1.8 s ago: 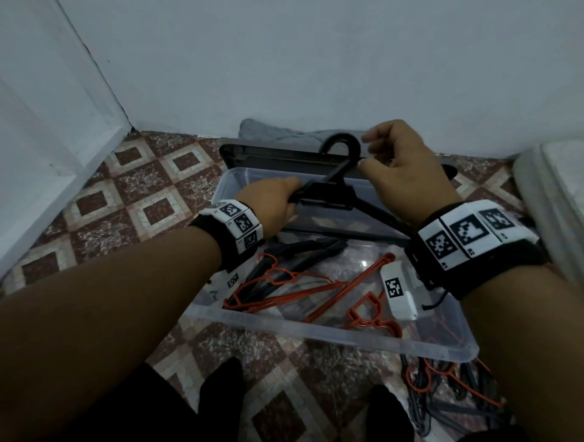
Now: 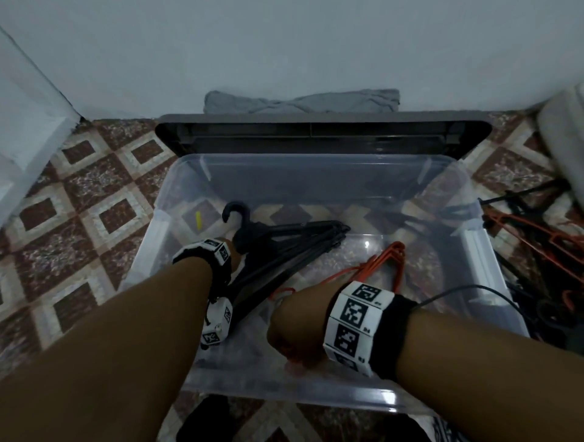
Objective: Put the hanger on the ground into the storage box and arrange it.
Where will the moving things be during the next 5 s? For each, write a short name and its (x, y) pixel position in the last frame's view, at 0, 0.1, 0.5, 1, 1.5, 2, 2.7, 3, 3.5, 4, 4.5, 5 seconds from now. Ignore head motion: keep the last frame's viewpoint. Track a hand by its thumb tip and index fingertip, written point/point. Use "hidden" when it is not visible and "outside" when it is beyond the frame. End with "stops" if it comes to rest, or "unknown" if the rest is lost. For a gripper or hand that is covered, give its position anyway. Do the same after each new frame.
stack of black hangers: (269, 255) (272, 255) (273, 255) (275, 259) (209, 327) stops
red plastic hanger: (319, 287) (316, 286) (310, 288) (287, 325) (285, 255) (292, 239) (322, 190) (287, 233) (348, 240) (386, 191) (400, 191) (423, 196)
red plastic hanger: (257, 350) (257, 350) (257, 350) (257, 350) (257, 350) (237, 345) (238, 297) (264, 304) (280, 286) (280, 286) (286, 268) (216, 174)
left hand: (228, 265)/(225, 260) (232, 268)/(234, 254) (271, 269)/(237, 236) (258, 280)/(243, 242) (252, 207)/(238, 183) (191, 177)/(178, 197) (239, 118)/(231, 131) (264, 102)/(261, 96) (230, 218)/(209, 234) (267, 254)/(260, 244) (293, 243)/(285, 245) (169, 114)/(180, 145)
right hand: (300, 354)/(299, 347) (300, 351)/(296, 347) (299, 354)/(286, 345) (286, 338)/(279, 325) (296, 202)/(264, 206) (460, 106)/(432, 86) (432, 48)/outside (262, 111)/(268, 86) (370, 122)/(344, 95) (389, 112)/(374, 100) (439, 94)/(411, 81) (470, 109)/(426, 89)

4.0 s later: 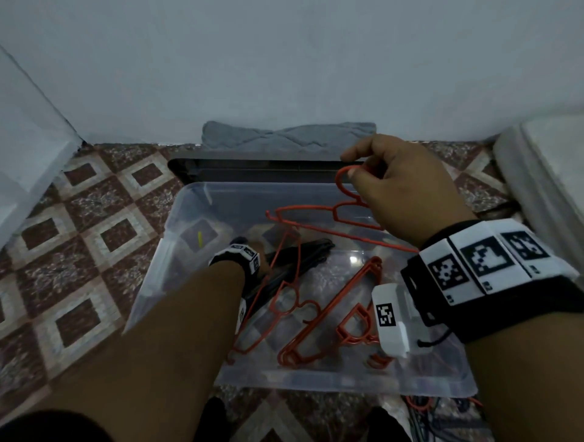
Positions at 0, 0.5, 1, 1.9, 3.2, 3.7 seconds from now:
red plastic hanger: (351, 221) (360, 221) (364, 214) (334, 224) (324, 237) (273, 177)
red plastic hanger: (274, 296) (279, 281) (233, 207) (330, 241) (323, 251) (258, 188)
left hand: (262, 269)/(255, 260) (284, 259)/(277, 260) (196, 166)/(202, 187) (255, 237)/(233, 254) (258, 274)/(256, 263) (263, 209)/(253, 241)
right hand: (351, 167)/(342, 158) (385, 156)/(366, 147) (402, 169)/(373, 156) (312, 183)/(303, 172) (320, 221)/(319, 212) (338, 132)/(336, 145)

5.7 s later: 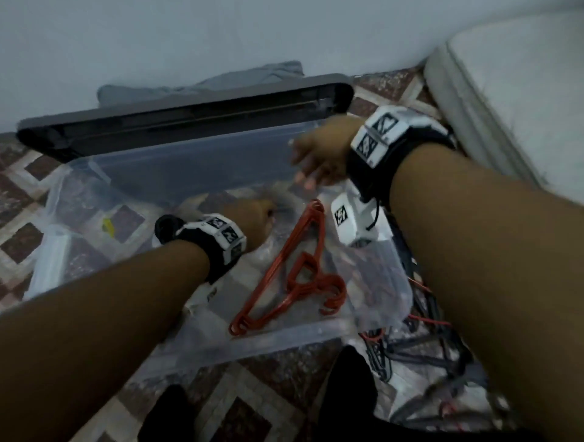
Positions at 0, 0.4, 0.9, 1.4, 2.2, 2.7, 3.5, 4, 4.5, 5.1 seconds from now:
bunch of red and black hangers: hidden hidden outside outside outside outside (559, 390) (582, 361) outside hidden
left hand: (271, 219)/(272, 212) (478, 215)/(475, 198) (509, 336)/(504, 313) (472, 351)/(475, 331) (450, 350)/(449, 329) (453, 375)/(448, 334) (503, 399)/(474, 380) (507, 385)/(498, 366) outside unknown
right hand: (290, 148)/(295, 167) outside outside outside outside outside (529, 407)/(546, 433) (512, 375)/(521, 370) outside unknown

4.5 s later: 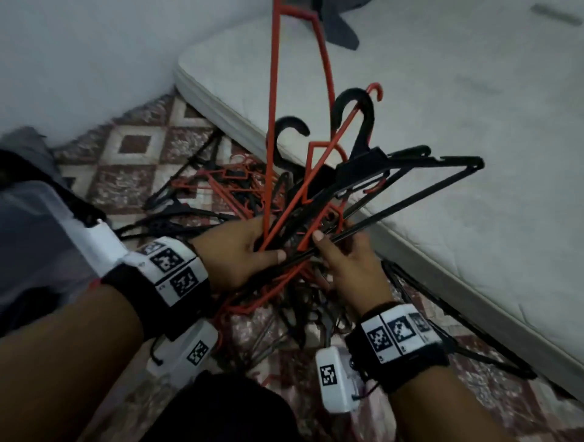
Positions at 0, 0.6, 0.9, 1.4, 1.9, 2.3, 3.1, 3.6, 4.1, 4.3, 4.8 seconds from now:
bunch of red and black hangers: (319, 187) hidden hidden hidden outside outside outside stops

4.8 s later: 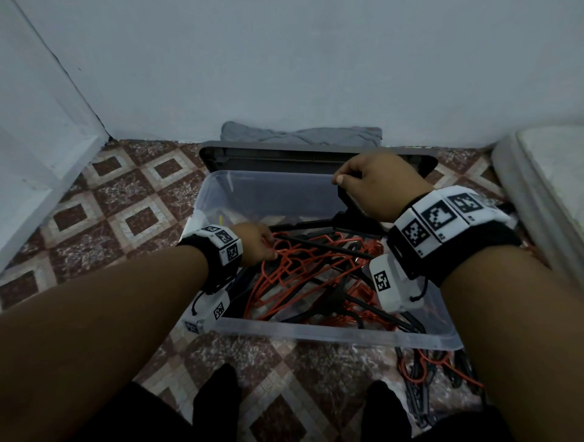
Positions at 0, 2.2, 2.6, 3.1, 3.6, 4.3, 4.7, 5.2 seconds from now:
bunch of red and black hangers: (306, 278) (332, 251) (299, 283) stops
second stack of black hangers: (351, 226) (423, 172) (423, 164) (362, 181) (347, 187) (351, 212) (359, 216) (341, 230)
left hand: (276, 252)/(270, 242) (380, 260)/(378, 260) (320, 158)/(323, 179) (230, 144)/(238, 154) (266, 185)/(259, 211) (297, 184)/(292, 182) (295, 186)/(305, 176) (321, 194)/(337, 185)
right hand: (339, 172)/(334, 180) (455, 111)/(435, 103) (460, 112)/(438, 102) (402, 140)/(385, 130) (369, 144)/(362, 142) (364, 171)/(346, 171) (366, 172)/(351, 163) (335, 199)/(319, 177)

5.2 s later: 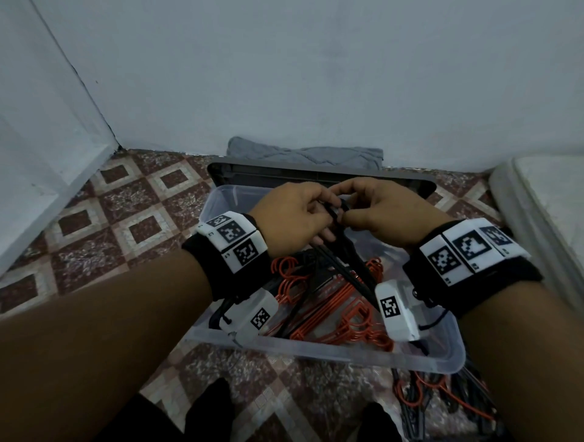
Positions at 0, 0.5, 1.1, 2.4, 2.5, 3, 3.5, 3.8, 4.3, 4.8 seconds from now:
second stack of black hangers: (342, 251) (329, 250) (357, 233) (365, 220) (359, 237) (339, 254) (332, 228) (330, 221) (339, 143) (333, 161)
left hand: (325, 215)/(339, 207) (324, 226)/(320, 219) (290, 264)/(275, 260) (326, 173)/(324, 178) (324, 195)/(329, 195) (333, 210)/(334, 204) (312, 230)/(303, 213) (300, 211)/(298, 206) (298, 190)/(301, 195) (325, 212)/(335, 209)
right hand: (337, 221)/(323, 199) (332, 218)/(318, 194) (366, 195)/(358, 185) (367, 171)/(355, 164) (351, 191)/(337, 182) (328, 215)/(316, 198) (353, 179)/(324, 165) (361, 172)/(341, 149) (330, 200)/(328, 157) (306, 197)/(314, 139)

